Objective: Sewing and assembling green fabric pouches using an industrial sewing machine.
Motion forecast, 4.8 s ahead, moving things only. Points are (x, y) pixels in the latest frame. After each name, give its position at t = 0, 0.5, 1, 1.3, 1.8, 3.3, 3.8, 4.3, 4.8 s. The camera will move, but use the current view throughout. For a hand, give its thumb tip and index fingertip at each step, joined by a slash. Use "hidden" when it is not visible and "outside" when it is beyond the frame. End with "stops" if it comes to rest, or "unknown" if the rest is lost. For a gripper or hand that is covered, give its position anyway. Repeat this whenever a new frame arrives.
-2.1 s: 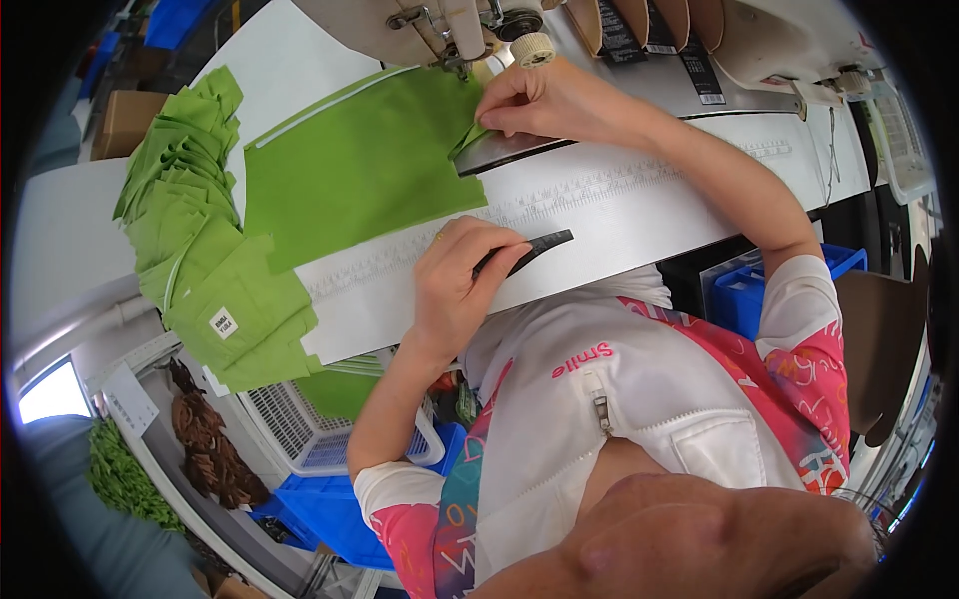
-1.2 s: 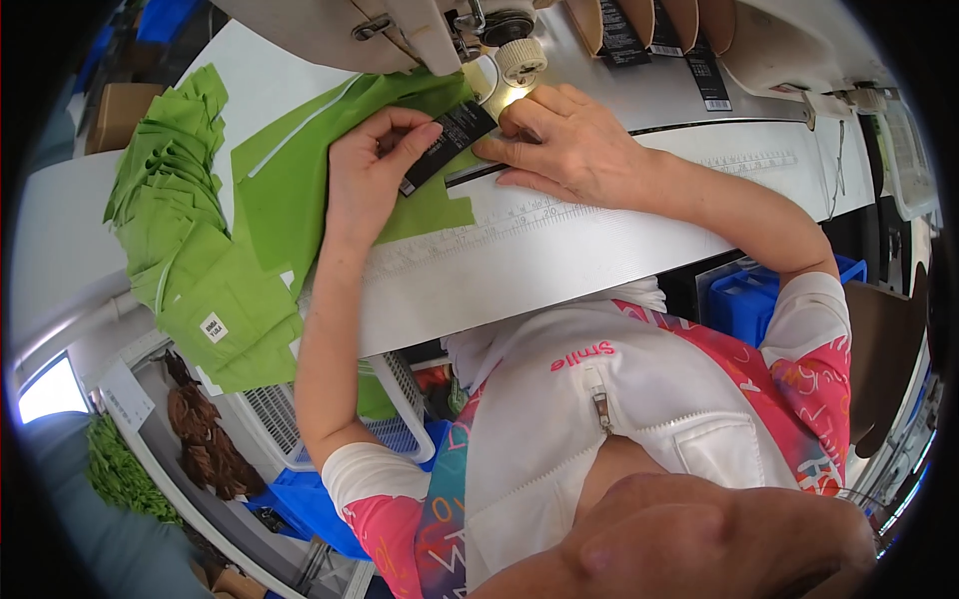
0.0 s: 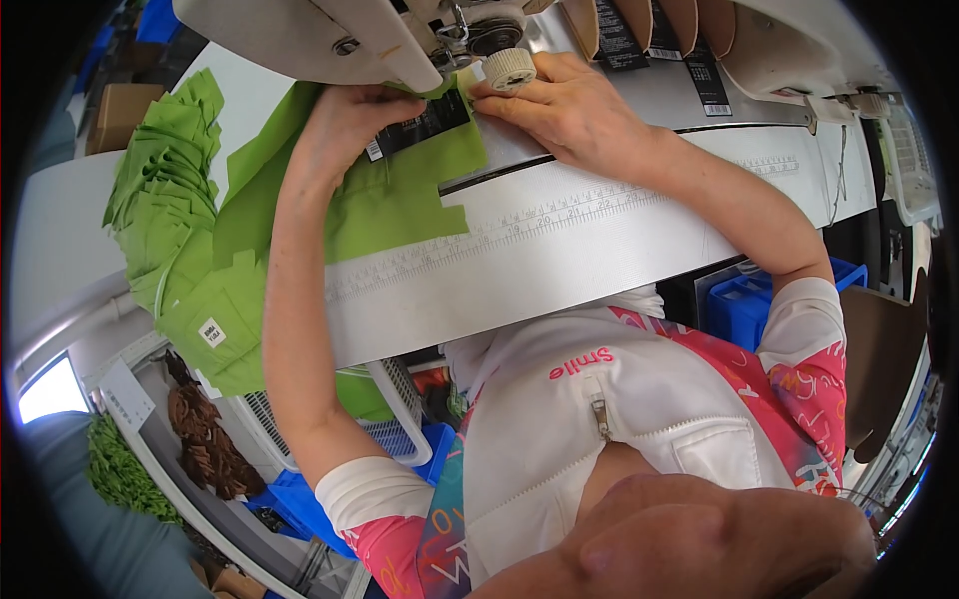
green fabric pouch with white zipper: (360, 192) (354, 196) (368, 187) (359, 182) (313, 189) (333, 175) (306, 147) (334, 144) (447, 246)
left hand: (424, 105)/(417, 98) (417, 108)/(413, 98) (321, 119)/(321, 86) (355, 137)/(339, 132) (423, 141)/(425, 125) (448, 174)/(455, 160) (429, 106)/(438, 91) (370, 87)/(377, 76) (424, 269)/(409, 236)
right hand: (521, 116)/(488, 101) (513, 125)/(474, 112) (514, 125)/(474, 111) (514, 125)/(475, 112) (513, 125)/(474, 111) (520, 129)/(481, 121) (503, 109)/(474, 98) (512, 108)/(491, 93) (521, 159)/(505, 130)

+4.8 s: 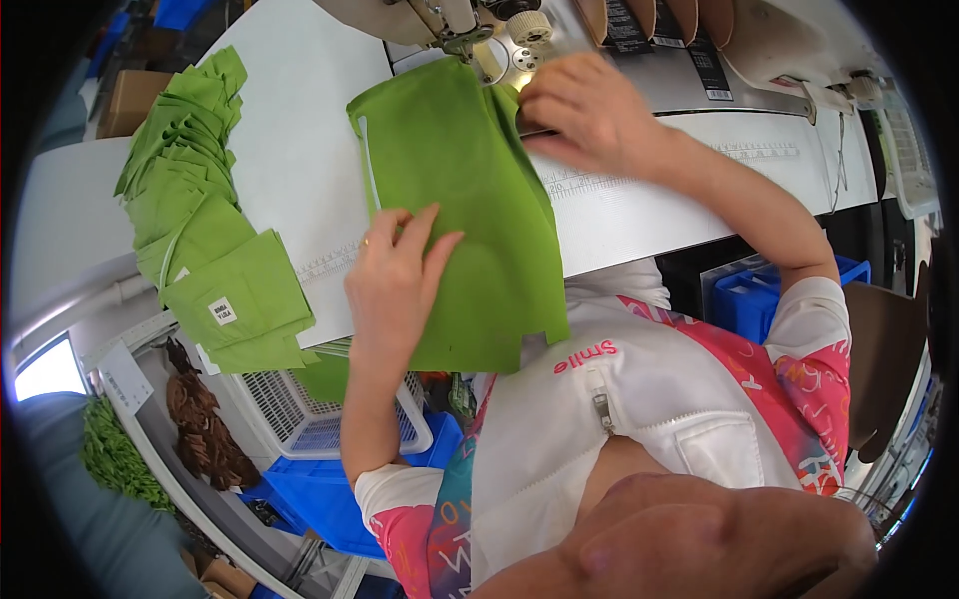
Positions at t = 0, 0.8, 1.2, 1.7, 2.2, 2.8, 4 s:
green fabric pouch with white zipper: (462, 217) (435, 247) (440, 236) (452, 233) (450, 229) (448, 217) (445, 226)
left hand: (437, 239)/(425, 206) (407, 175)/(405, 140) (407, 177)/(407, 143) (464, 145)/(464, 124) (465, 138)/(471, 112) (460, 101)/(461, 78) (517, 315)/(528, 304)
right hand: (536, 135)/(521, 106) (484, 222)/(429, 205) (519, 173)/(504, 157) (529, 153)/(516, 136) (522, 139)/(509, 122) (507, 104)/(502, 94) (553, 311)/(539, 307)

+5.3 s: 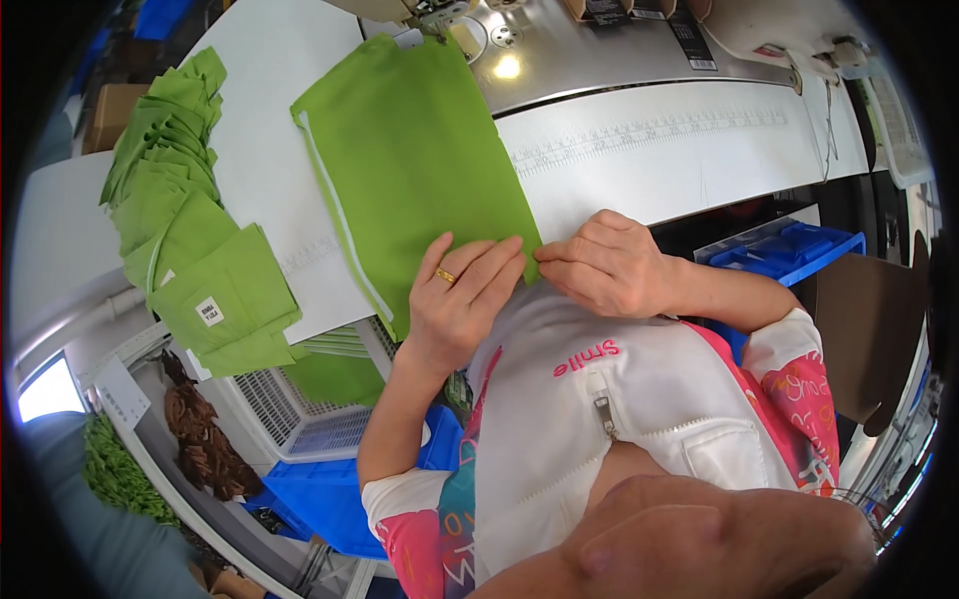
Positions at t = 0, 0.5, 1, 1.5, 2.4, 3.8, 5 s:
green fabric pouch with white zipper: (417, 172) (396, 120) (376, 77) (345, 60) (357, 139) (381, 154) (373, 142)
left hand: (503, 273)/(514, 260) (470, 206)/(483, 179) (435, 133)/(452, 110) (428, 87)/(441, 69) (378, 163)/(344, 170) (443, 78)/(429, 84) (429, 49)/(414, 44)
right hand: (564, 275)/(558, 264) (544, 200)/(530, 188) (505, 124)/(499, 115) (495, 81)/(472, 68) (507, 88)/(498, 66) (490, 128)/(471, 91) (480, 90)/(477, 70)

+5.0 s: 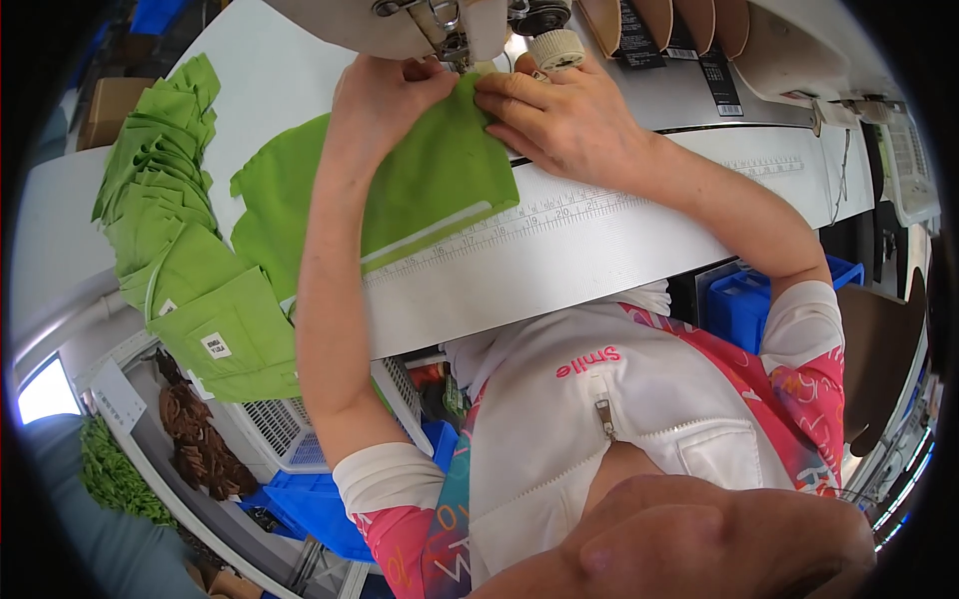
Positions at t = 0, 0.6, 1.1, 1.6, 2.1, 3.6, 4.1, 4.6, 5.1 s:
green fabric pouch with white zipper: (387, 180) (380, 183) (366, 167) (366, 175) (365, 178) (370, 174) (339, 145) (310, 132) (306, 136)
left hand: (448, 76)/(431, 67) (444, 117)/(430, 90) (461, 181)/(456, 162) (477, 198)/(472, 185) (488, 208)/(503, 195) (485, 211)/(499, 196) (467, 151)/(477, 138) (450, 89)/(455, 77) (432, 103)/(458, 84)
right hand: (503, 129)/(502, 107) (548, 150)/(532, 121) (518, 148)/(478, 136) (502, 189)/(488, 190) (507, 180)/(503, 204) (519, 105)/(491, 98) (519, 122)/(497, 112) (520, 80)/(498, 67) (511, 88)/(483, 80)

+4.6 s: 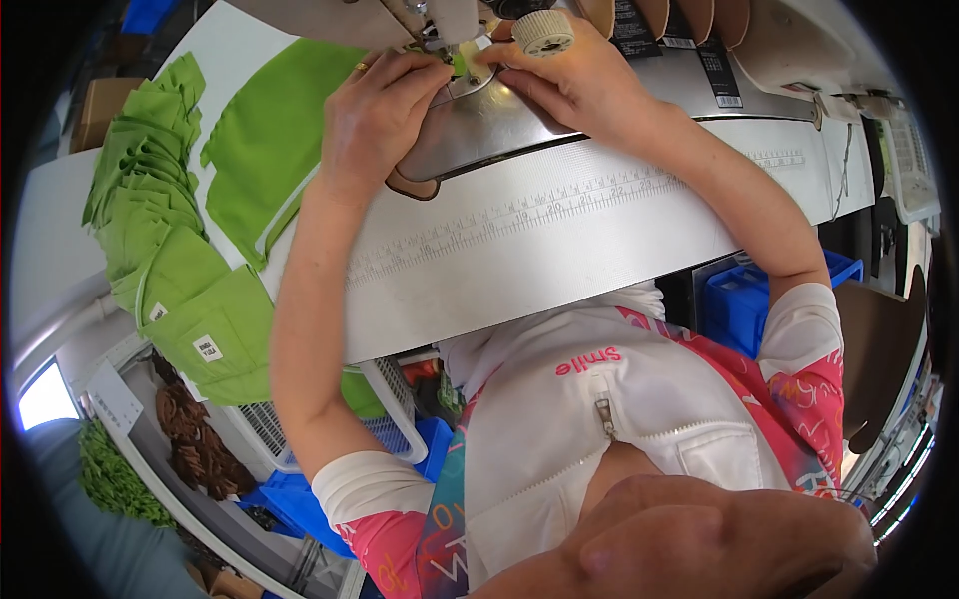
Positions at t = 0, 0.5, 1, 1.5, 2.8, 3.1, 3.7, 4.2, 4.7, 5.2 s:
green fabric pouch with white zipper: (292, 132) (288, 135) (281, 122) (269, 127) (424, 263) (419, 262) (411, 249) (420, 236) (405, 238) (396, 257)
left hand: (437, 83)/(441, 70) (419, 98)/(445, 77) (419, 77)/(435, 58) (418, 93)/(441, 75) (487, 280)/(436, 220) (499, 288)/(434, 226) (501, 248)/(476, 221) (498, 246)/(479, 240) (444, 249)/(430, 243) (468, 265)/(455, 254)
right hand: (509, 72)/(486, 59) (501, 81)/(471, 73) (504, 74)/(487, 54) (497, 83)/(482, 64) (556, 221)/(540, 234) (507, 220)/(489, 227) (506, 224)/(522, 226) (512, 235)/(519, 231) (540, 225)/(529, 201) (509, 291)/(500, 253)

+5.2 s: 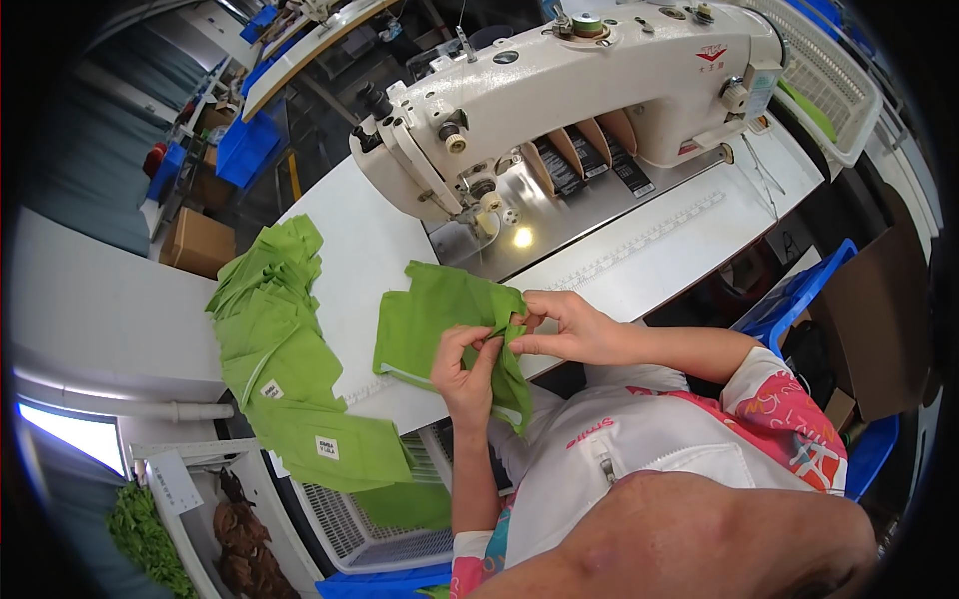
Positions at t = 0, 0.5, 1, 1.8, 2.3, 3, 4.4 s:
green fabric pouch with white zipper: (453, 332) (473, 331) (472, 339) (473, 360) (473, 361) (416, 380) (448, 281)
left hand: (497, 340)/(486, 330) (459, 336)/(453, 326) (470, 325)/(465, 317) (469, 338)/(460, 331) (462, 346)/(456, 341) (376, 363)/(383, 357) (472, 232)/(457, 205)
right hand: (519, 346)/(513, 327) (521, 353)/(539, 320) (520, 329)/(524, 314) (522, 325)/(520, 323) (526, 323)/(525, 322) (482, 362)/(461, 363) (520, 277)/(510, 270)

